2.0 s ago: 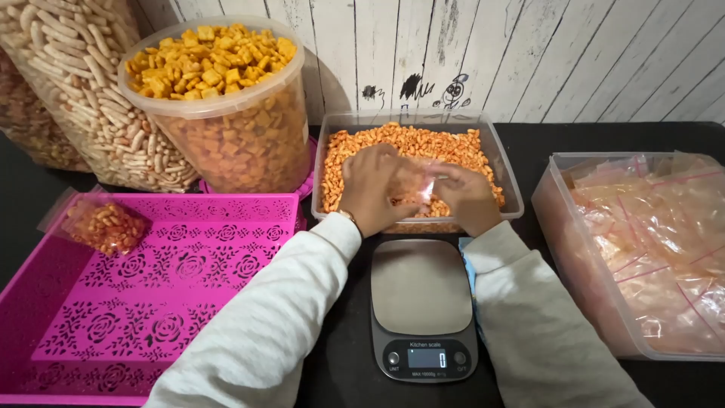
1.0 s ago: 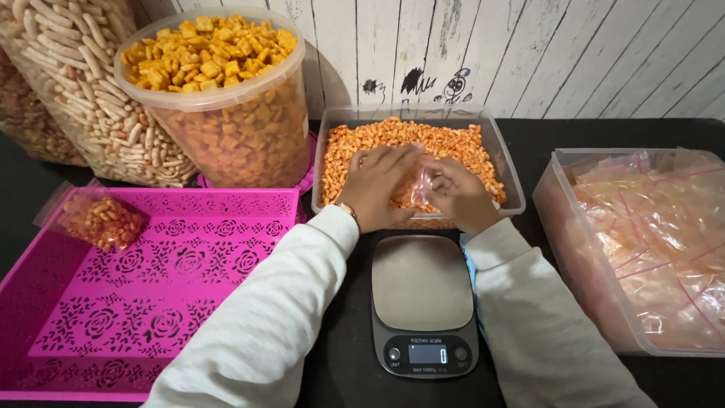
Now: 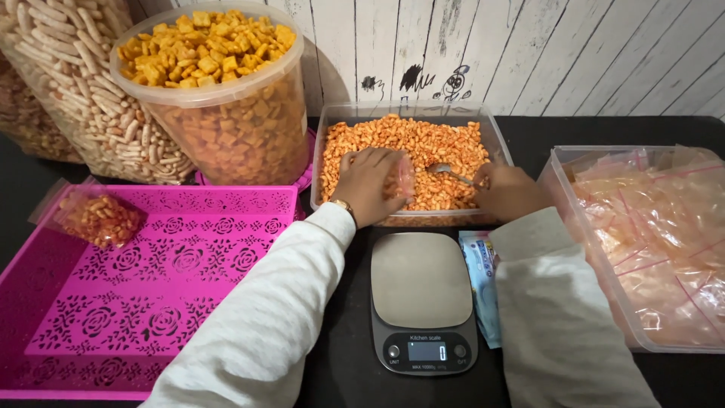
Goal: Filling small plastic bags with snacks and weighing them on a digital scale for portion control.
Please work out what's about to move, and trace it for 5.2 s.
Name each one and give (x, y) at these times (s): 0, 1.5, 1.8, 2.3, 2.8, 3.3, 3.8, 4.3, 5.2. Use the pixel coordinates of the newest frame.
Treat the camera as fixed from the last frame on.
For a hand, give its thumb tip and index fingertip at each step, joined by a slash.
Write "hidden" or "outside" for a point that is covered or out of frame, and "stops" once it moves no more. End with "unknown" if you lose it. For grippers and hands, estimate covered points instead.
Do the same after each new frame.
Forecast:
small clear zip bag: (400, 180) (398, 184) (398, 183) (387, 169) (383, 163) (388, 167) (389, 169) (389, 168) (382, 163)
metal spoon: (459, 177) (464, 172) (459, 169) (452, 147) (440, 177) (461, 167) (453, 178) (455, 173) (455, 146)
left hand: (405, 200)/(401, 155) (404, 203)/(400, 163) (405, 203)/(400, 163) (396, 179)/(387, 156) (392, 170)/(376, 145) (396, 183)/(382, 150) (396, 185)/(383, 152) (395, 185)/(383, 152) (393, 171)/(376, 144)
right hand: (471, 193)/(478, 186) (511, 152)/(511, 146) (502, 146)/(500, 140) (503, 136)/(488, 135) (475, 149)/(465, 159) (494, 149)/(482, 156) (478, 155)/(468, 168) (496, 151)/(490, 156) (514, 135)/(493, 138)

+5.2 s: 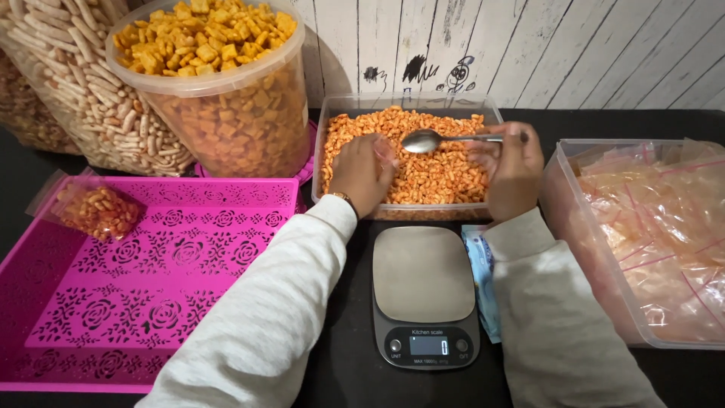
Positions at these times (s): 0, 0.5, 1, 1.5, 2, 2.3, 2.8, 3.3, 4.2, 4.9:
small clear zip bag: (384, 155) (377, 149) (382, 152) (384, 155) (392, 160) (397, 169) (395, 161) (400, 164) (392, 158) (394, 160)
metal spoon: (459, 138) (433, 169) (457, 152) (452, 173) (463, 162) (463, 154) (450, 145) (456, 145) (450, 166) (460, 165)
left hand: (395, 163)/(378, 136) (392, 157)/(368, 131) (397, 164)/(374, 135) (398, 167)/(377, 137) (403, 175)/(385, 142) (405, 184)/(395, 146) (409, 175)/(395, 141) (414, 181)/(402, 144) (404, 177)/(384, 134) (404, 180)/(385, 133)
right hand: (520, 127)/(498, 131) (458, 147)/(448, 161) (491, 142)/(473, 147) (486, 147)/(472, 158) (511, 140)/(499, 149) (517, 132)/(504, 143) (494, 133)/(484, 142) (490, 132)/(479, 138) (487, 143)/(469, 153) (510, 142)/(497, 152)

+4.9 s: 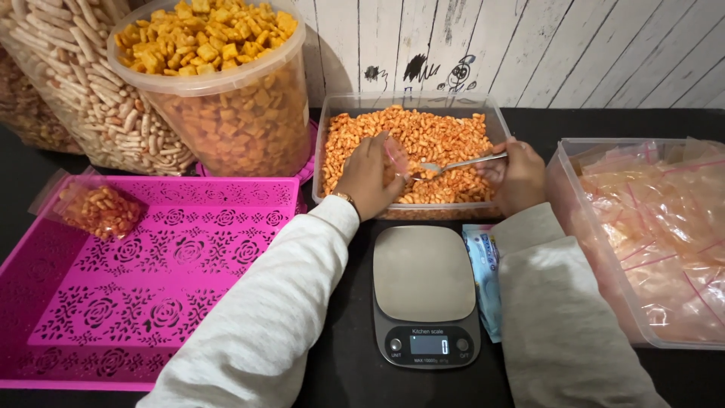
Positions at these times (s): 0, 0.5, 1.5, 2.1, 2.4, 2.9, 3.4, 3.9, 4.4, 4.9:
small clear zip bag: (395, 159) (396, 167) (378, 148) (377, 150) (384, 156) (391, 165) (392, 169) (388, 161) (393, 162) (375, 147)
metal spoon: (461, 164) (457, 154) (457, 129) (473, 158) (467, 169) (469, 161) (454, 155) (426, 150) (431, 162) (465, 131)
left hand: (405, 179)/(387, 132) (406, 190)/(394, 143) (403, 151)/(380, 130) (406, 164)/(371, 124) (394, 178)/(377, 131) (401, 192)/(387, 146) (403, 192)/(390, 148) (401, 177)/(387, 147) (406, 183)/(395, 145) (389, 160)/(366, 127)
right hand: (512, 141)/(498, 151) (515, 127)/(500, 141) (518, 122)/(501, 121) (518, 137)/(498, 150) (508, 141)/(492, 155) (531, 138)/(510, 149) (510, 127)/(491, 143) (458, 142)/(447, 141) (455, 147)/(453, 148) (524, 123)/(502, 126)

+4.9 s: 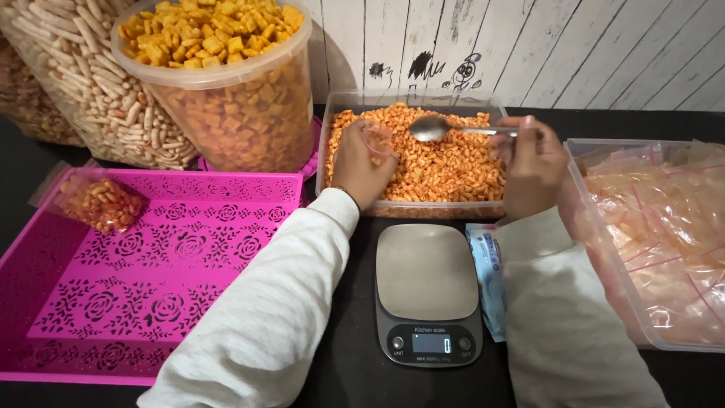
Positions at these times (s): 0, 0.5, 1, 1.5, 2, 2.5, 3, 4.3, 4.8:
small clear zip bag: (378, 144) (380, 144) (383, 148) (384, 149) (386, 149) (393, 156) (396, 162) (395, 156) (393, 156)
metal spoon: (470, 129) (466, 159) (448, 167) (451, 174) (449, 175) (459, 159) (454, 156) (479, 138) (451, 163)
left hand: (392, 157)/(370, 124) (396, 155)/(374, 125) (400, 163)/(377, 130) (400, 165)/(377, 130) (401, 164)/(378, 131) (405, 176)/(389, 137) (408, 184)/(396, 141) (404, 171)/(391, 128) (403, 175)/(388, 129)
right hand: (530, 122)/(508, 125) (500, 133)/(482, 148) (484, 142)/(464, 154) (486, 143)/(470, 160) (485, 143)/(473, 158) (520, 133)/(504, 148) (513, 125)/(496, 143) (552, 116)/(535, 120) (496, 138)/(478, 151)

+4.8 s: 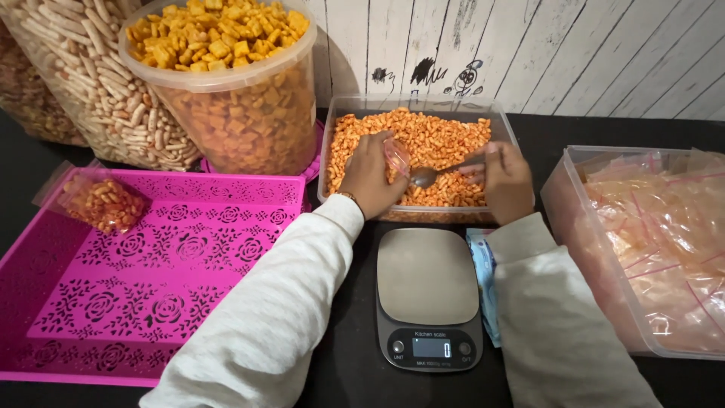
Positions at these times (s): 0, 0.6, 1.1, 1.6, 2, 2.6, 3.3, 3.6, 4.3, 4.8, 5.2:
small clear zip bag: (395, 160) (397, 160) (401, 164) (400, 163) (401, 165) (401, 166) (400, 169) (402, 170) (386, 151) (403, 171) (409, 169)
metal spoon: (453, 168) (463, 168) (470, 151) (456, 139) (460, 147) (457, 155) (448, 161) (448, 160) (479, 148) (473, 170) (468, 185)
left hand: (405, 179)/(391, 133) (405, 179)/(391, 133) (411, 185)/(397, 138) (408, 182)/(396, 140) (408, 185)/(398, 142) (406, 188)/(399, 143) (405, 189)/(402, 143) (405, 189)/(404, 142) (392, 155)/(385, 124) (404, 169)/(394, 160) (411, 183)/(395, 165)
right hand: (497, 144)/(480, 156) (511, 145)/(498, 154) (544, 128)/(521, 140) (513, 131)/(506, 134) (500, 142)/(498, 144) (497, 149)/(493, 152) (483, 154)/(478, 156) (487, 150)/(482, 152) (513, 140)/(506, 139) (502, 161)/(494, 161) (484, 169)/(480, 166)

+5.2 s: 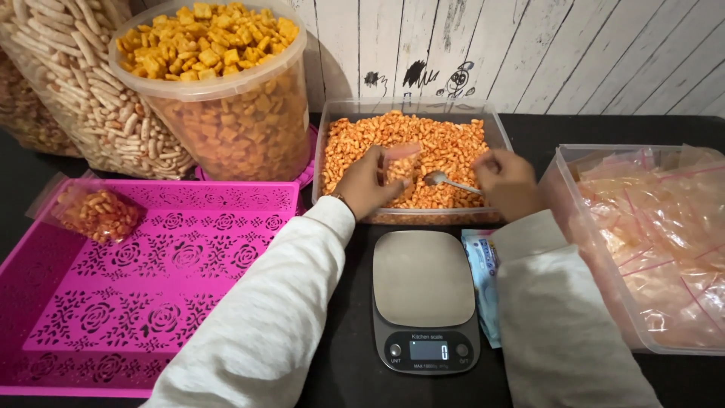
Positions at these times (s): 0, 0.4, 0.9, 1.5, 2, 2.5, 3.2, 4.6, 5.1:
small clear zip bag: (402, 171) (407, 170) (411, 188) (410, 197) (410, 199) (411, 201) (416, 200) (422, 224) (428, 245)
metal spoon: (461, 186) (492, 200) stops
left hand: (404, 186)/(388, 168) (413, 167)/(409, 143) (417, 167)/(415, 168) (418, 171)/(416, 174) (419, 173)/(417, 173) (417, 174)/(415, 176) (414, 171)/(415, 171) (426, 203)/(425, 188) (418, 223)/(416, 210)
right hand: (476, 169)/(473, 166) (436, 164)/(430, 154) (431, 171)/(430, 172) (428, 174)/(427, 176) (429, 177)/(427, 177) (422, 173)/(423, 174) (422, 166)/(422, 167) (434, 203)/(433, 192) (458, 235)/(454, 222)

